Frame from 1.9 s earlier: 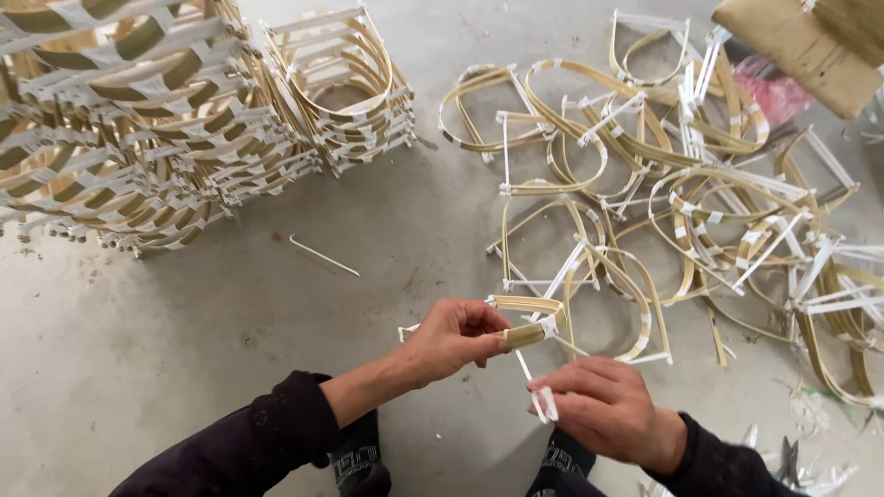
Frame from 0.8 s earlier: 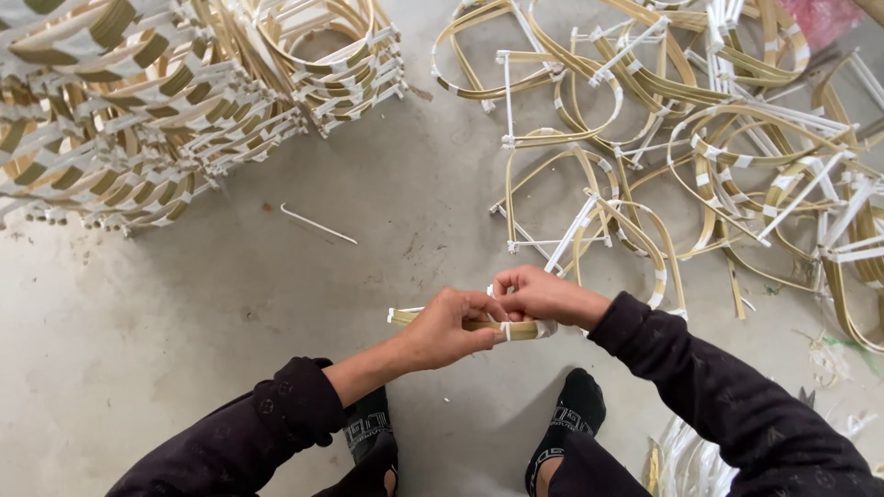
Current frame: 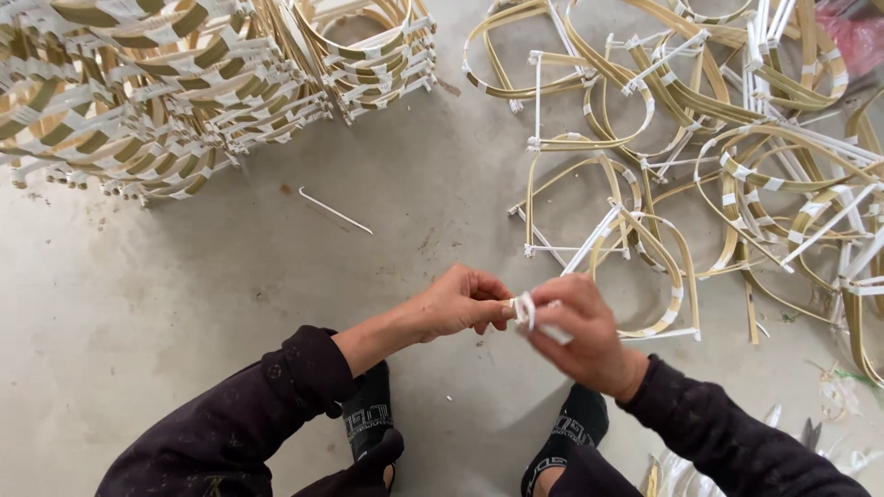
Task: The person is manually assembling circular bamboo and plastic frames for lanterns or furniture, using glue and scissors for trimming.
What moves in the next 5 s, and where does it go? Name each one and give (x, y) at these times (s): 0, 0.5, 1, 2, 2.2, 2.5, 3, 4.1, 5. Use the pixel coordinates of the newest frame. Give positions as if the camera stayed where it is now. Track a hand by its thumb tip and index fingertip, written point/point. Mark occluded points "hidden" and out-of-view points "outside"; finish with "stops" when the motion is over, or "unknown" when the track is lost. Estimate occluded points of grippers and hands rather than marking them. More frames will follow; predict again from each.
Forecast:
U-shaped bamboo frame with white crossbars: (495, 309) (485, 319) (485, 321) (489, 324) (491, 324) (490, 324) (497, 310) (499, 318) (655, 284)
white plastic binding strip: (530, 315) (523, 306) (525, 311) (525, 313) (529, 316) (528, 339) (517, 324) (531, 330) (553, 312)
left hand: (513, 312)/(512, 314) (514, 329)/(517, 324) (514, 339)/(506, 327) (518, 346)/(508, 325) (520, 347)/(524, 321) (520, 347)/(522, 341) (528, 312)/(517, 322) (523, 354)/(534, 332) (526, 345)/(536, 338)
right hand: (521, 329)/(527, 318) (521, 294)/(533, 299) (525, 300)/(533, 307) (526, 302)/(533, 310) (529, 302)/(535, 313) (529, 298)/(532, 310) (519, 347)/(522, 341) (529, 321)/(529, 320) (558, 318)/(547, 320)

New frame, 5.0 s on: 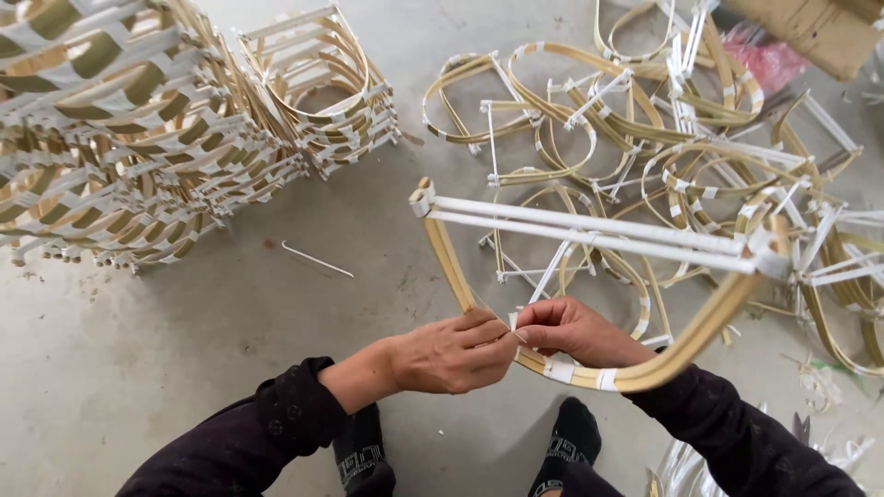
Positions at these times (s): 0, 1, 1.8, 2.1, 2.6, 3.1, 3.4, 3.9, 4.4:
U-shaped bamboo frame with white crossbars: (597, 293) (481, 225) (589, 263) (611, 281) (612, 280) (618, 289) (628, 300) stops
white plastic binding strip: (517, 331) (517, 261) (505, 267) (505, 273) stops
left hand: (492, 363)/(500, 354) (514, 265)/(520, 253) (495, 267)/(505, 255) (499, 268)/(509, 256) (504, 269)/(516, 259) stops
right hand: (521, 336)/(513, 340) (536, 254)/(528, 260) (527, 271)/(530, 261) (517, 273)/(521, 258) (522, 269)/(526, 261) (517, 276)/(517, 268) (520, 277)/(526, 269) (515, 280)/(520, 276) (519, 275)/(521, 268)

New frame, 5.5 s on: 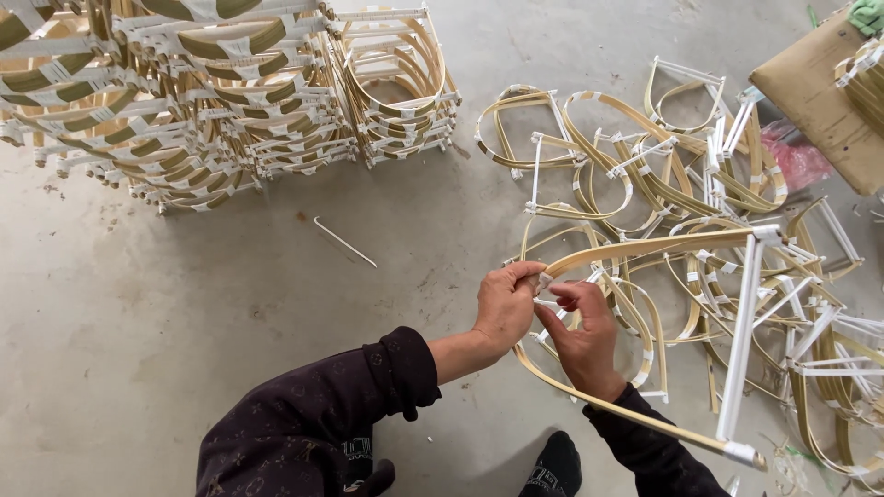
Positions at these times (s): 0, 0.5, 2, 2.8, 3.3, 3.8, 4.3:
U-shaped bamboo frame with white crossbars: (649, 331) (657, 337) (544, 285) (591, 234) (652, 245) (640, 226) (676, 238)
white plastic binding strip: (544, 293) (550, 297) (562, 309) hidden hidden hidden (654, 326)
green-handled scissors: hidden hidden outside outside outside (736, 491) outside
left hand: (535, 275)/(547, 272) (546, 279)/(561, 278) (517, 306)/(534, 298) (559, 303)/(564, 273) (618, 300)/(627, 283) (628, 304)/(633, 300) (633, 329)/(647, 327)
right hand: (535, 308)/(556, 288) (553, 314)/(554, 307) (557, 343)/(565, 335) (667, 389)/(665, 369) (717, 496)/outside (707, 495)/outside outside

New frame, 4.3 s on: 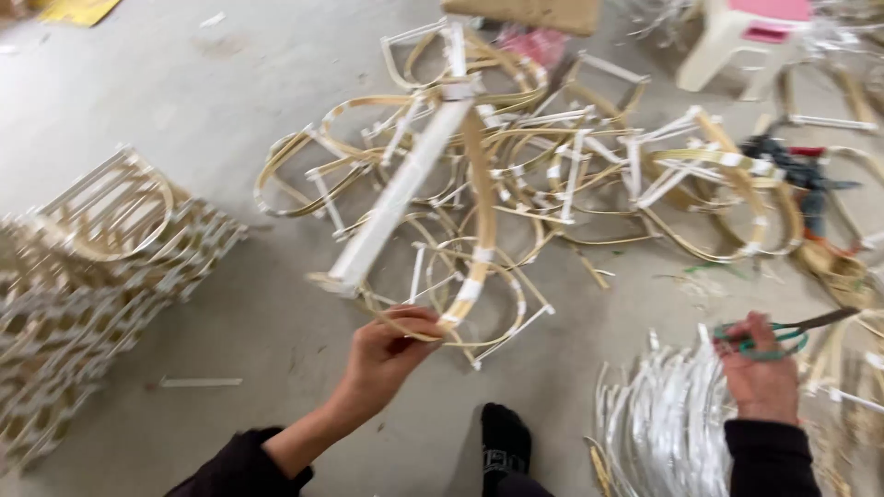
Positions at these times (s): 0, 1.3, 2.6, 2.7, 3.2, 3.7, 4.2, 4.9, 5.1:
U-shaped bamboo frame with white crossbars: (412, 235) (384, 264) (274, 254) (258, 252) (157, 293) (190, 306) (159, 313) (169, 312) (170, 311)
white plastic binding strip: (449, 326) hidden (345, 341) (326, 345) (251, 367) (232, 382) (258, 388) (268, 388) (268, 387)
green-handled scissors: (780, 334) (579, 359) (539, 364) stops
small glue bottle with red cap: (787, 408) (787, 408) (680, 297) (600, 272) (290, 356) (307, 381) (296, 386) (277, 398) (277, 397)
left hand: (433, 343)/(441, 333) (439, 359)/(444, 352) (328, 350)/(336, 347) (304, 353)/(315, 350) (220, 394)/(227, 385) (230, 419)/(228, 410) (239, 416)/(242, 416) (244, 412)/(253, 413) (244, 412)/(254, 411)
right hand: (760, 323)/(753, 326) (562, 361)/(578, 356) (679, 303)/(694, 284) (619, 278)/(625, 251) (388, 340)/(369, 305) (403, 362)/(385, 336) (396, 362)/(385, 337) (385, 368)/(377, 342) (385, 368)/(376, 342)

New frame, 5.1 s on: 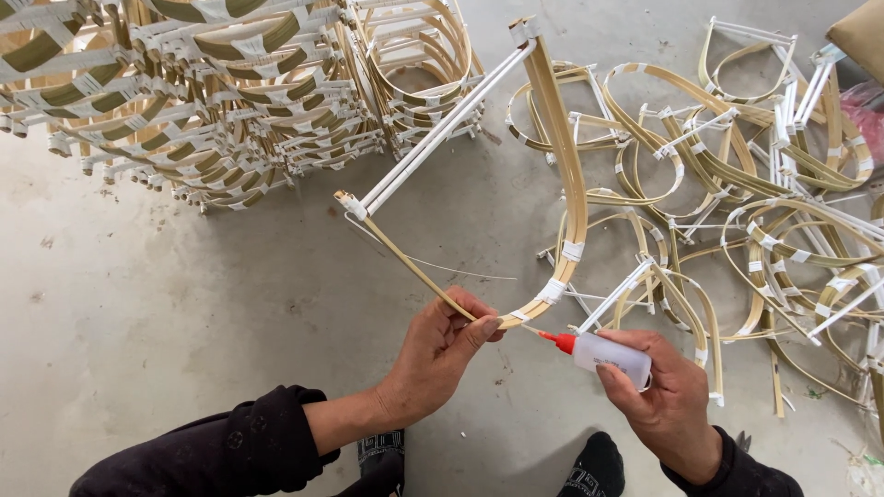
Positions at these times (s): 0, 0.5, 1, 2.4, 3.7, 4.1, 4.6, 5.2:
U-shaped bamboo frame with white crossbars: (481, 193) (491, 199) (562, 260) (551, 244) (489, 300) (489, 301) (492, 302) (493, 294)
white plastic binding strip: (519, 316) (518, 316) (515, 313) (525, 309) (524, 366) (524, 367) (526, 368) (530, 361)
small glue bottle with red cap: (606, 358) (621, 345) (618, 345) (639, 334) (619, 368) (620, 366) (608, 367) (655, 348)
left hand: (489, 322)/(491, 325) (492, 329)/(489, 328) (499, 351)/(497, 339) (505, 348)/(501, 335) (516, 295)/(509, 317) (517, 296)/(509, 318) (521, 300)/(513, 319) (524, 299)/(518, 315)
right hand: (604, 366)/(607, 337) (630, 350)/(615, 334) (618, 346)/(605, 331) (645, 333)/(623, 322) (624, 373)/(609, 357) (627, 369)/(610, 353) (615, 372)/(600, 358) (674, 346)/(648, 346)

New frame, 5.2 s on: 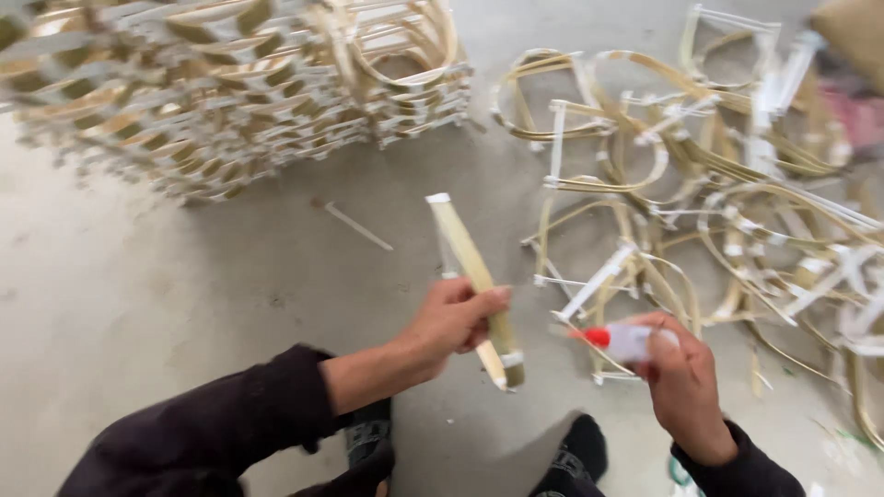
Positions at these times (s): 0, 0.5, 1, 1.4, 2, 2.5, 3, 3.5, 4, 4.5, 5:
U-shaped bamboo frame with white crossbars: (474, 293) (430, 273) (414, 261) (459, 239) (538, 280) (556, 393) (597, 343) (612, 356) (609, 318) (622, 343) (695, 275)
white plastic binding strip: (512, 359) (450, 361) hidden hidden hidden hidden hidden hidden hidden hidden hidden
small glue bottle with red cap: (634, 341) (863, 470) outside outside outside outside stops
left hand: (505, 297)/(499, 313) (451, 312)/(447, 292) (410, 290)/(410, 285) (440, 319)/(448, 304) (478, 331)/(497, 331) (490, 362)/(486, 358) (542, 334)/(534, 290) (542, 371)/(549, 362) (542, 341)/(549, 330) (571, 377)/(558, 360) (529, 367)/(522, 324)
right hand: (654, 337)/(630, 338) (808, 459)/(833, 452) outside outside outside (638, 403)/(633, 398) (653, 397)/(642, 411) (684, 387)/(633, 363) (611, 394)/(609, 404) (631, 399)/(619, 385) (703, 341)/(688, 334)

